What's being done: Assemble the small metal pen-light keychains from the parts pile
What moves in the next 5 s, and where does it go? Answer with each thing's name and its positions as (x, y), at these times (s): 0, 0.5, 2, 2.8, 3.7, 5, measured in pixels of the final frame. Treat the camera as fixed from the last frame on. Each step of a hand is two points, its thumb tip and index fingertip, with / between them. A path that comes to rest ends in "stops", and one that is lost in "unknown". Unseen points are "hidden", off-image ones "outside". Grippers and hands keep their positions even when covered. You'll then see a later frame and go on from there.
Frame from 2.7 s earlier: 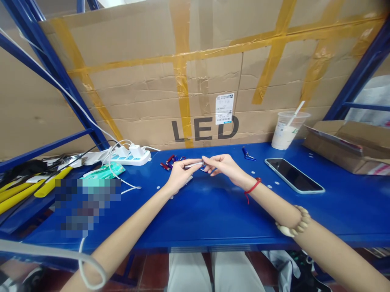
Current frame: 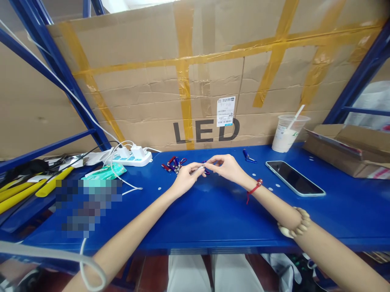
silver pen-light body: (197, 168) (183, 161) (191, 166) (195, 169) (188, 164) (196, 168)
small silver end cap: hidden (197, 183) (197, 183) (197, 183) (197, 182) (201, 166)
left hand: (205, 167)/(207, 166) (193, 160)/(189, 159) (200, 165)/(199, 160) (202, 170)/(203, 162) (195, 163)/(196, 159) (202, 164)/(198, 171)
right hand: (204, 164)/(205, 166) (204, 180)/(203, 174) (205, 162)/(203, 160) (202, 166)/(200, 165) (196, 186)/(196, 182) (203, 167)/(200, 165)

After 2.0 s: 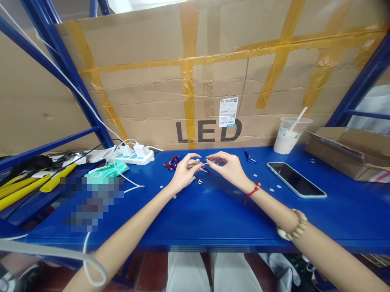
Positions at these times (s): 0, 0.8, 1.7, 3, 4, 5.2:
silver pen-light body: (194, 165) (197, 168) (190, 163) (198, 167) (199, 170) (202, 172)
small silver end cap: (200, 182) (200, 182) (199, 181) (204, 165) (207, 169) hidden
left hand: (202, 164)/(202, 159) (205, 169)/(205, 161) (198, 162)/(198, 158) (204, 163)/(200, 170) (206, 170)/(206, 172) (213, 171)/(214, 170)
right hand: (207, 161)/(206, 159) (205, 165)/(202, 164) (198, 185)/(198, 181) (206, 166)/(202, 164) (205, 169)/(208, 175) (210, 170)/(210, 170)

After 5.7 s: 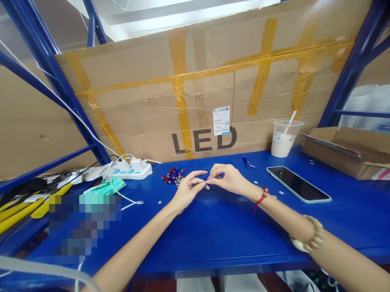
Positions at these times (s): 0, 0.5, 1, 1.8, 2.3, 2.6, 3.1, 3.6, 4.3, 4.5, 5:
small silver end cap: hidden hidden (206, 177) (210, 187) (207, 184) (207, 184) (207, 183) (207, 183) (204, 180) (205, 178) (209, 182)
left hand: (209, 182)/(207, 172) (208, 183)/(207, 174) (209, 182)/(209, 177) (209, 189)/(213, 192) (205, 187)/(211, 185) (205, 187)/(211, 185) (205, 183)/(207, 178) (205, 186)/(205, 186) (202, 183)/(205, 182) (204, 182)/(207, 181) (210, 188)/(213, 189)
right hand: (207, 180)/(208, 184) (206, 180)/(210, 183) (205, 176)/(208, 179) (208, 185)/(210, 185) (207, 182)/(208, 184) (207, 183)/(209, 184) (205, 179)/(208, 180) (206, 181)/(207, 182) (204, 180)/(207, 183) (205, 177)/(205, 176) (208, 183)/(211, 181)

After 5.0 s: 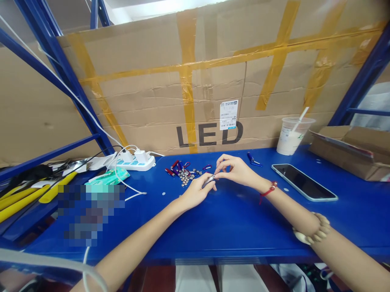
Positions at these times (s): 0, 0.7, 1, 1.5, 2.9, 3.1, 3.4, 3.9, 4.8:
silver pen-light body: (209, 180) (207, 181) (206, 182) (206, 180) (196, 176) (197, 176) (202, 175) (203, 173) (204, 177)
small silver end cap: (214, 176) hidden hidden hidden hidden hidden hidden (210, 169) hidden
left hand: (216, 181)/(218, 182) (218, 184)/(218, 183) (218, 185)/(218, 183) (221, 184)/(217, 180) (199, 162)/(202, 166) (200, 162)/(202, 167) (213, 176)/(213, 176) (210, 172)/(213, 177) (211, 178)/(214, 178)
right hand: (213, 176)/(216, 175) (211, 177)/(213, 178) (209, 177)/(213, 179) (210, 176)/(211, 177) (203, 181)/(200, 180) (205, 176)/(203, 175) (212, 165)/(212, 161) (213, 171)/(210, 166) (211, 175)/(212, 175)

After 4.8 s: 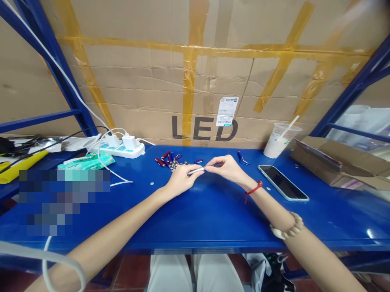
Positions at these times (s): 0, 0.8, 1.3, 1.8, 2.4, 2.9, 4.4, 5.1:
silver pen-light body: (196, 170) (196, 170) (180, 157) (163, 139) (153, 138) (175, 155) (178, 153) (183, 156)
left hand: (203, 171)/(207, 172) (202, 172)/(205, 170) (188, 152)/(190, 158) (166, 134)/(168, 146) (163, 142)/(159, 139) (175, 166)/(178, 160) (198, 159)/(183, 157) (200, 159)/(187, 160)
right hand: (204, 169)/(204, 169) (203, 169)/(203, 172) (206, 163)/(207, 164) (200, 176)/(197, 174) (199, 175)/(191, 168) (201, 172)/(194, 169) (201, 164)/(197, 163) (199, 171)/(196, 163)

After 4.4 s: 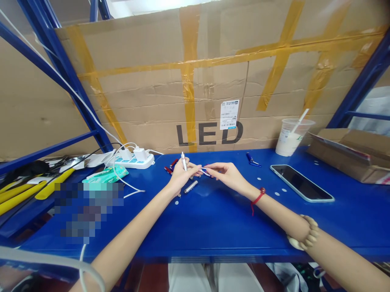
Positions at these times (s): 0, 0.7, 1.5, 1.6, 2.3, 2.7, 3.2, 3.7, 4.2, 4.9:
silver pen-light body: (184, 161) (188, 164) (195, 166) (196, 164) (201, 171) (199, 170) (203, 173) (239, 158) (240, 158) (242, 158)
silver keychain clasp: (205, 170) (206, 172) (208, 170) (207, 167) (208, 164) (208, 166) hidden hidden hidden (249, 165)
left hand: (204, 165)/(189, 164) (205, 165)/(193, 167) (205, 167)/(197, 172) (199, 162)/(199, 173) (206, 172)/(207, 172) (204, 170)/(202, 170) (207, 175)/(206, 171) (187, 161)/(186, 161) (201, 185)/(193, 183) (190, 157)/(187, 157)
right hand: (207, 170)/(203, 169) (206, 177)/(202, 169) (207, 176)/(207, 180) (210, 171)/(208, 174) (210, 167)/(211, 173) (210, 168)/(208, 174) (207, 171)/(200, 169) (243, 162)/(239, 161) (237, 161)/(235, 157) (195, 190)/(187, 179)

